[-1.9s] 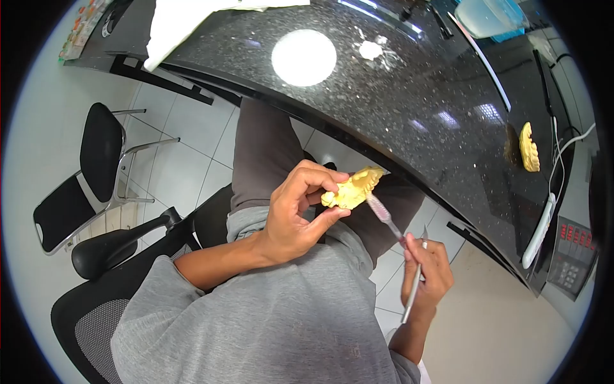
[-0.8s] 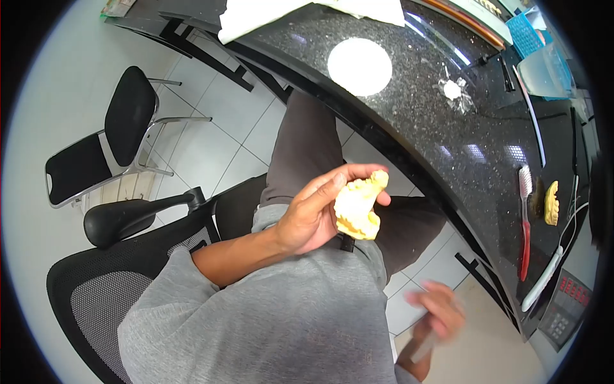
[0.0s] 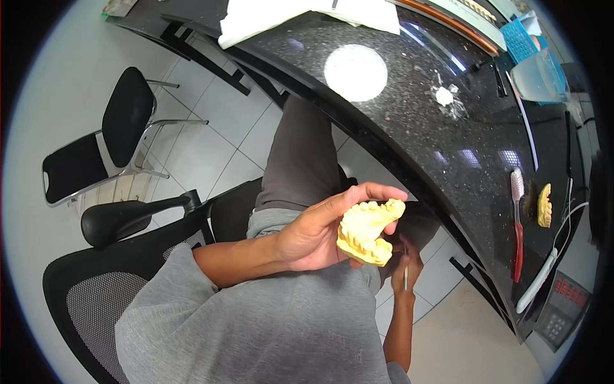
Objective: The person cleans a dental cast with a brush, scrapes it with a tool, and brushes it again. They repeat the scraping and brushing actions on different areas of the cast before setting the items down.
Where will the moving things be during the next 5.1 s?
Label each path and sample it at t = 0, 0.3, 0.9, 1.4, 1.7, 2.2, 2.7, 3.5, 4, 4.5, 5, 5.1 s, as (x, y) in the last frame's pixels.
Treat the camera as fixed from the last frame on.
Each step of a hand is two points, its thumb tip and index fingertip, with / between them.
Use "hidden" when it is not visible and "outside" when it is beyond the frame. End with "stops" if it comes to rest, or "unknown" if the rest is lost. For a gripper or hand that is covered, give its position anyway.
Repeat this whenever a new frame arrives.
yellow dental cast: (365, 230) (369, 238) (371, 247) (377, 238) (379, 222) (393, 235) (392, 242) (388, 237) stops
metal scalpel: (406, 272) (426, 286) (400, 308) (393, 310) (391, 311) (415, 303) (408, 304) (404, 299) (419, 306) (432, 309) (434, 299) (434, 299)
left hand: (349, 177)/(402, 196) (366, 178)/(413, 212) (372, 189)/(421, 242) (372, 180)/(423, 226) (352, 175)/(412, 193) (366, 248)/(400, 205) (360, 259)/(397, 220) (364, 256)/(392, 218) (368, 254)/(389, 206) (370, 237)/(400, 192) (375, 204)/(401, 209) (375, 204)/(401, 211)
right hand: (406, 252)/(400, 239) (424, 281)/(434, 260) (378, 295)/(402, 289) (375, 291)/(395, 288) (373, 287)/(391, 285) (394, 278)/(419, 278) (392, 273)/(408, 276) (393, 267)/(405, 270) (400, 280)/(416, 282) (409, 286)/(422, 286) (418, 277)/(431, 275) (419, 277)/(431, 275)

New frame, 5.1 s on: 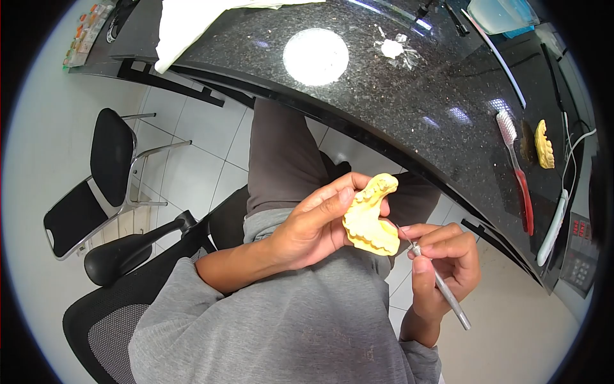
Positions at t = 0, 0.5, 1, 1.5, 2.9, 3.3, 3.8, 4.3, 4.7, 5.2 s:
yellow dental cast: (368, 217) (371, 225) (386, 227) (377, 230) (370, 251) (391, 227) (395, 212) (387, 210) (384, 210) (381, 211)
metal scalpel: (435, 276) (433, 267) (440, 268) (424, 263) (419, 289) (439, 246) (458, 242) (437, 280) (440, 285) (423, 282)
left hand: (343, 184)/(380, 185) (348, 190)/(385, 196) (366, 204)/(396, 187) (365, 202)/(387, 192) (369, 226)/(394, 208) (371, 219)/(398, 174) (392, 236)/(398, 174) (392, 244)/(387, 181) (391, 249)/(381, 181) (386, 247)/(372, 196)
right hand: (412, 254)/(426, 249) (411, 240)/(428, 236) (413, 256)/(441, 243) (389, 271)/(416, 265) (383, 297)/(404, 283) (378, 257)/(406, 251) (416, 258)/(434, 240) (431, 262)/(444, 245) (418, 260)/(437, 250) (398, 252)/(422, 247)

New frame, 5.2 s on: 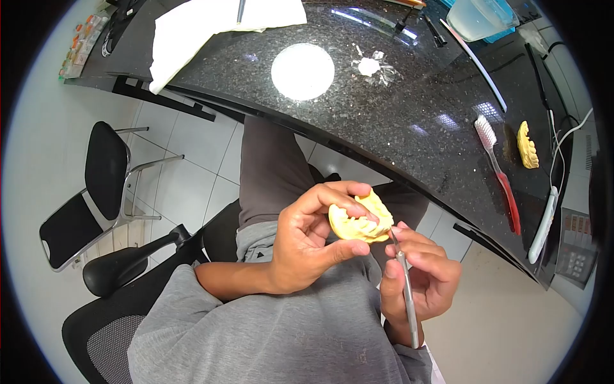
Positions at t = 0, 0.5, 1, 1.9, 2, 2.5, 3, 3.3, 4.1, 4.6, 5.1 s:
yellow dental cast: (363, 220) (366, 212) (373, 222) (367, 213) (367, 214) (369, 209) (366, 208) (366, 207) (366, 223) (366, 224) (373, 217)
metal scalpel: (406, 285) (397, 285) (410, 286) (388, 291) (388, 291) (390, 288) (392, 285) (396, 281) (414, 282) stops
left hand: (368, 253)/(353, 207) (368, 237)/(352, 212) (378, 252)/(384, 195) (363, 241)/(362, 177) (363, 243)/(363, 177) (370, 240)/(365, 175) (375, 238)/(361, 172) (373, 237)/(362, 172) (369, 235)/(379, 196) (370, 239)/(380, 197) (368, 243)/(376, 183)
right hand: (381, 258)/(404, 252) (378, 258)/(398, 256) (392, 260)/(411, 255) (366, 255)/(385, 261) (366, 255)/(385, 261) (367, 253)/(386, 258) (369, 250)/(387, 257) (370, 249)/(387, 256) (381, 256)/(400, 258) (380, 257)/(399, 260) (387, 258)/(403, 258)

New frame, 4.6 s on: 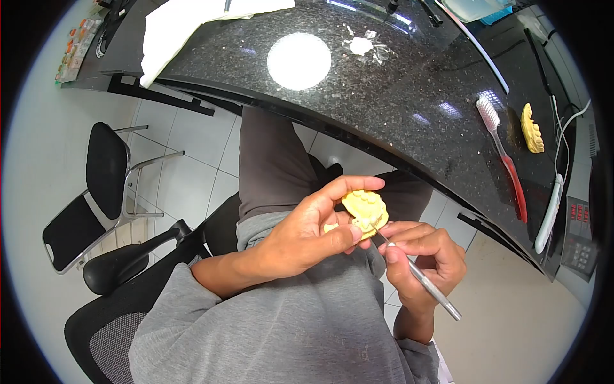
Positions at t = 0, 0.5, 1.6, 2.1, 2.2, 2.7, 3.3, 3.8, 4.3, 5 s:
yellow dental cast: (365, 211) (371, 203) (365, 192) (365, 195) (366, 193) (357, 191) (352, 203) (358, 220) (368, 217) (364, 215)
red-handled toothbrush: (506, 157) (506, 157) (506, 157) (514, 197) (446, 263) (402, 235) (391, 245) (507, 149) (500, 140) (500, 140)
metal scalpel: (417, 273) (416, 272) (453, 308) (508, 274) (460, 312) (413, 280) (410, 278) (520, 222) (425, 281) (391, 283)
left hand: (369, 226)/(379, 183) (367, 230)/(374, 168) (366, 221)/(362, 163) (360, 212)/(366, 162) (363, 214)/(366, 163) (358, 212)/(356, 163) (351, 214)/(355, 179) (347, 228)/(375, 191) (356, 223)/(385, 188) (365, 240)/(377, 181)
right hand: (381, 246)/(401, 249) (387, 246)/(404, 246) (430, 291)/(450, 269) (510, 220)/(518, 204) (448, 265)/(455, 253) (405, 248)/(407, 231) (400, 250)/(399, 237) (518, 167)/(522, 161) (401, 273)/(428, 257) (366, 254)/(387, 259)

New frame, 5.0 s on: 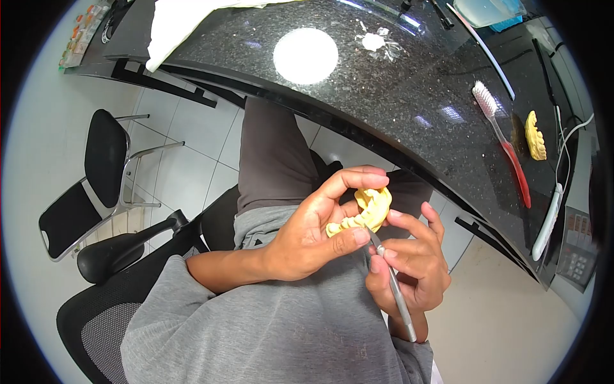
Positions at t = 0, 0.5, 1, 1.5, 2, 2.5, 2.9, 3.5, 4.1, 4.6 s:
yellow dental cast: (367, 211) (366, 212) (363, 211) (361, 215) (369, 218) (360, 199) (360, 180) (359, 198) (376, 196) (371, 194)
red-handled toothbrush: (506, 144) (506, 144) (506, 144) (506, 144) (506, 144) (494, 196) (396, 239) (512, 150) (503, 144) (503, 144)
metal scalpel: (392, 281) (392, 282) (392, 277) (393, 280) (489, 298) (495, 268) (413, 284) (524, 218) (411, 275) (402, 275)
left hand: (369, 236)/(381, 178) (371, 236)/(379, 176) (366, 236)/(378, 178) (366, 239)/(379, 185) (376, 244)/(388, 186) (366, 228)/(375, 168) (368, 211)/(356, 149) (359, 225)/(367, 161) (371, 211)/(385, 159) (370, 219)/(374, 155)
right hand: (368, 251)/(389, 256) (365, 251)/(388, 256) (366, 247)/(386, 253) (371, 245)/(387, 257) (509, 241)/(522, 228) (492, 218)/(496, 202) (407, 255)/(404, 236) (521, 176)/(524, 158) (384, 260)/(413, 251) (378, 250)/(406, 248)

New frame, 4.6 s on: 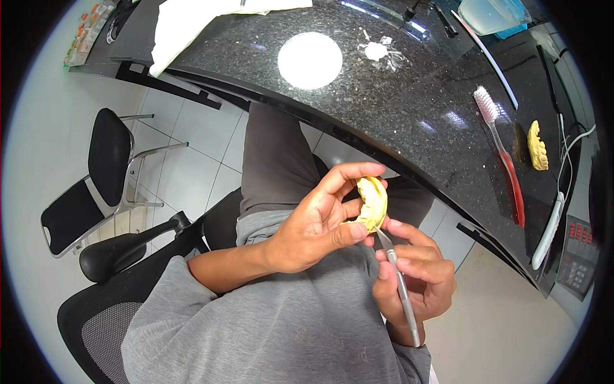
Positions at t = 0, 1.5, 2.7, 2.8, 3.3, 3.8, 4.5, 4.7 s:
yellow dental cast: (371, 204) (358, 216) (358, 216) (358, 216) (356, 216) (362, 206) (338, 185) (324, 174)
red-handled toothbrush: (504, 154) (504, 154) (504, 154) (504, 154) (504, 154) (504, 154) (373, 232) (387, 246)
metal scalpel: (400, 284) (397, 284) (401, 282) (400, 282) (401, 277) (495, 286) (398, 278) (403, 292)
left hand: (369, 229)/(375, 163) (362, 246)/(366, 181) (365, 247)/(364, 186) (365, 246)/(364, 185) (363, 244)/(361, 189) (362, 235)/(364, 167) (350, 219)/(325, 148) (338, 205)/(307, 137)
right hand: (377, 259)/(405, 257) (367, 254)/(387, 261) (372, 252)/(389, 257) (371, 254)/(390, 259) (370, 253)/(389, 256) (526, 231)/(536, 207) (380, 248)/(381, 227) (390, 260)/(393, 241)

